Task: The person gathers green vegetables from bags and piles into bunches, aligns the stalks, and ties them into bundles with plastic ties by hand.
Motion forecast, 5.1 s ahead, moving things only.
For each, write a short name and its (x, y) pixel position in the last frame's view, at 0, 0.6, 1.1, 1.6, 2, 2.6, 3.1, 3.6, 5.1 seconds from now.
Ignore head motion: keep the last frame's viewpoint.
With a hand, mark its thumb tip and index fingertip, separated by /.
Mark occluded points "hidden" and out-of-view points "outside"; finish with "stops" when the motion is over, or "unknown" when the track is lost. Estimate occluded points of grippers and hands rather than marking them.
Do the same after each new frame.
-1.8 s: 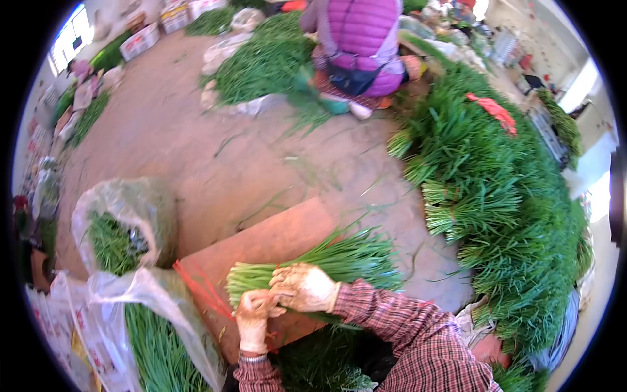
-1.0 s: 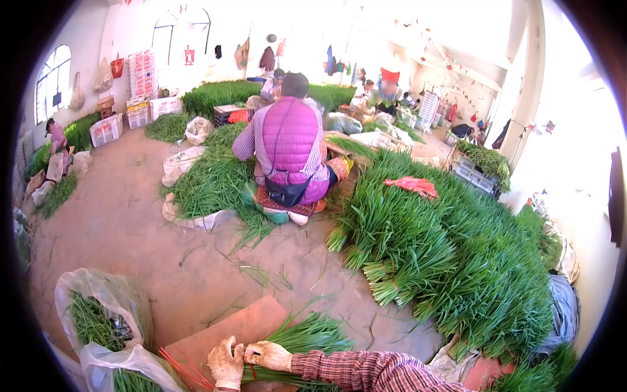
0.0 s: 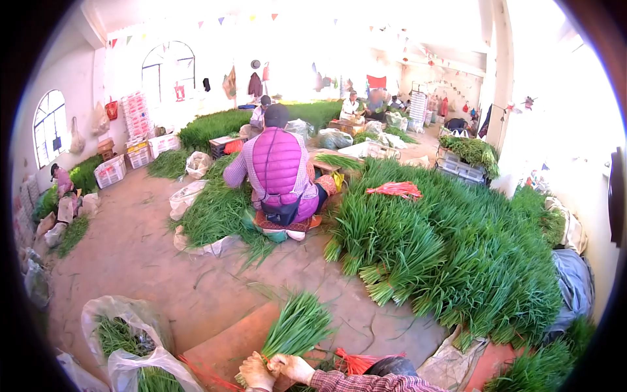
bunch of green chives: (289, 335) (296, 333) (292, 336) (250, 295) (262, 343) (246, 331) (265, 361) (267, 364) (283, 353)
red plastic tie: hidden hidden (272, 360) (258, 357) (263, 364) (270, 372) (276, 378) (279, 382) (284, 389)
left hand: (280, 371)/(257, 356) (287, 364)/(263, 345) (286, 361)/(270, 350) (278, 358)/(260, 343) (281, 366)/(266, 357) (274, 368)/(272, 364) (277, 381)/(277, 378) (281, 386)/(285, 382) outside/(257, 373)
right hand: (267, 362)/(268, 363) (281, 360)/(281, 359) (291, 366)/(300, 365) (275, 355)/(272, 336) (276, 368)/(271, 351) (273, 364)/(277, 352) (285, 390)/(286, 374) outside/(283, 384) outside/(290, 389)

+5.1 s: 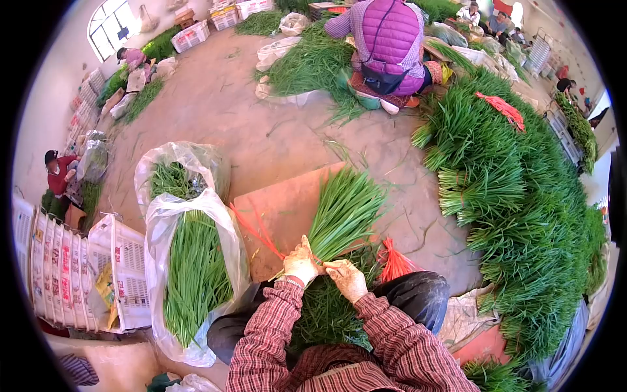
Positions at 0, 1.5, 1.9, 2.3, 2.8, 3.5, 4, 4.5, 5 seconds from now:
bunch of green chives: (338, 221) (336, 220) (342, 230) (340, 228) (344, 230) (286, 268) (276, 281) (260, 293) (245, 308)
red plastic tie: (321, 263) (317, 262) (314, 275) (313, 273) (329, 284) (314, 326) (315, 336) (317, 342) (310, 358)
left hand: (327, 272)/(302, 236) (327, 273)/(301, 241) (328, 277)/(303, 246) (328, 277)/(302, 247) (342, 297)/(308, 264) (274, 300)/(259, 281) (268, 315)/(254, 295) (263, 322)/(251, 304) (257, 333)/(246, 313)
right hand: (329, 270)/(327, 265) (337, 239)/(341, 237) (333, 273)/(334, 274) (335, 310)/(345, 303) (341, 257)/(343, 247) (315, 294)/(314, 276) (311, 302)/(306, 281) (317, 316)/(339, 273) (280, 335)/(275, 332)

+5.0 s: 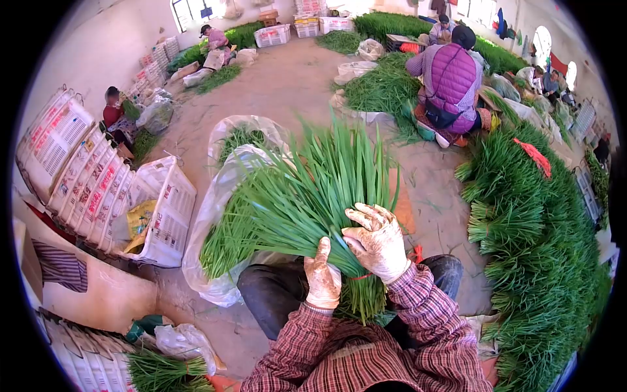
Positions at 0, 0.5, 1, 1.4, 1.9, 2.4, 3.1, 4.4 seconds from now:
bunch of green chives: (328, 214) (319, 218) (315, 213) (316, 213) (320, 213) (307, 221) (309, 208) (289, 217)
red plastic tie: (359, 277) (358, 279) (354, 280) (351, 281) (347, 282) (347, 267) (350, 253) (337, 257)
left hand: (326, 240)/(320, 226) (311, 244)/(307, 229) (308, 248)/(305, 233) (311, 250)/(307, 233) (311, 248)/(305, 232) (289, 241)/(299, 228) (284, 233)/(299, 220) (267, 239)/(273, 224)
right hand: (348, 240)/(348, 233) (356, 222)/(356, 211) (321, 249)/(323, 239) (324, 248)/(328, 239) (333, 244)/(338, 238) (370, 234)/(365, 231) (424, 261)/(410, 255) (336, 290)/(321, 274)

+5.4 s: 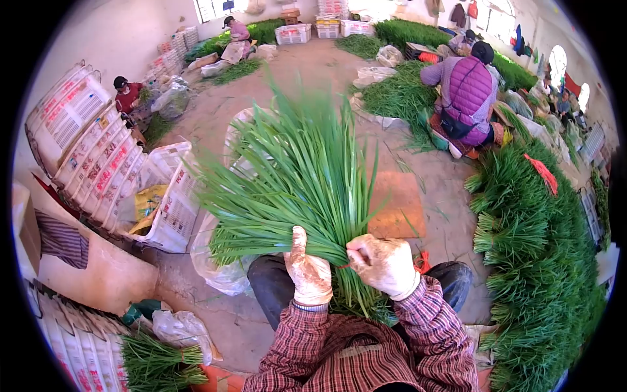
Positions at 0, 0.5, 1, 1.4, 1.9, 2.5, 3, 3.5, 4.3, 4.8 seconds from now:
bunch of green chives: (313, 204) (314, 201) (342, 211) (347, 209) (344, 211) (346, 209) (344, 209) (344, 209) (343, 207) (340, 204)
red plastic tie: (345, 266) (356, 259) (364, 273) (366, 267) (367, 270) (367, 274) (364, 273) (365, 270) (365, 267) (363, 265)
left hand: (294, 229)/(296, 216) (295, 227)/(301, 216) (305, 229)/(322, 217) (356, 251)/(342, 227) (353, 247)/(341, 229) (360, 249)/(351, 233) (357, 246)/(346, 229) (352, 244)/(342, 228) (354, 243)/(340, 226) (350, 240)/(337, 224)
right hand: (351, 251)/(352, 245) (392, 277)/(383, 273) (369, 256)/(368, 222) (366, 252)/(378, 221) (371, 250)/(376, 222) (365, 246)/(361, 231) (368, 241)/(373, 238) (366, 249)/(363, 227) (373, 239)/(374, 230) (375, 247)/(377, 242)

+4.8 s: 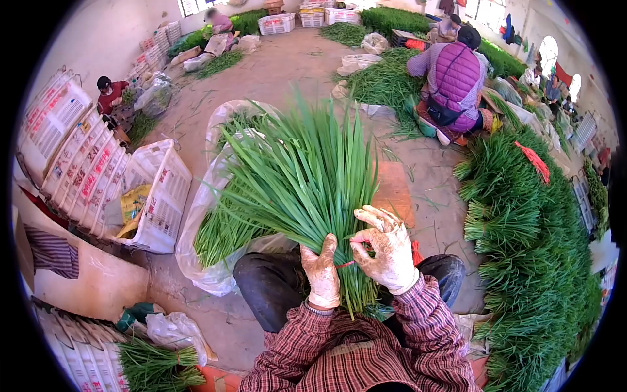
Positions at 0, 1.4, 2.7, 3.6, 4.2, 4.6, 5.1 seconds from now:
bunch of green chives: (318, 201) (317, 199) (321, 194) (332, 212) (331, 210) (341, 207) (345, 211)
red plastic tie: (346, 264) (348, 264) (350, 258) (361, 249) (370, 257) (361, 264) (365, 269)
right hand: (358, 245)/(360, 241) (353, 241)/(359, 221) (360, 247)/(360, 242) (418, 225)/(418, 207) (350, 264)/(363, 225) (362, 232)/(365, 218) (365, 241)/(366, 226)

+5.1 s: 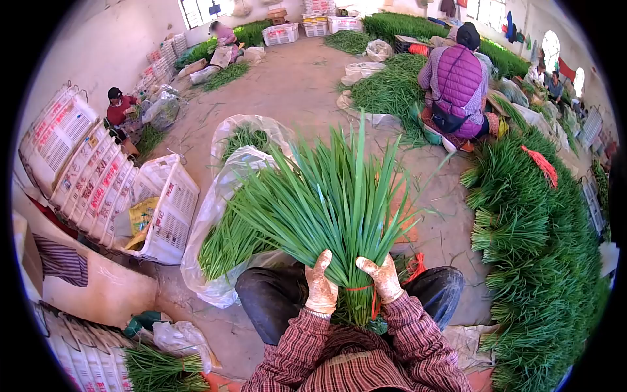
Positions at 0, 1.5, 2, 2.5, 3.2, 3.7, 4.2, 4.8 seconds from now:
bunch of green chives: (338, 230) (141, 376) outside outside outside outside outside outside
red plastic tie: (359, 288) (225, 375) outside outside hidden hidden hidden hidden
left hand: (327, 255)/(321, 238) (181, 384)/(168, 369) outside outside outside outside outside outside
right hand: (358, 260)/(361, 244) (208, 352)/(206, 345) (227, 351)/(204, 329) (233, 344)/(214, 329) (245, 343)/(228, 332) (250, 339)/(234, 330) (255, 341)/(239, 333) (256, 342)/(240, 333)

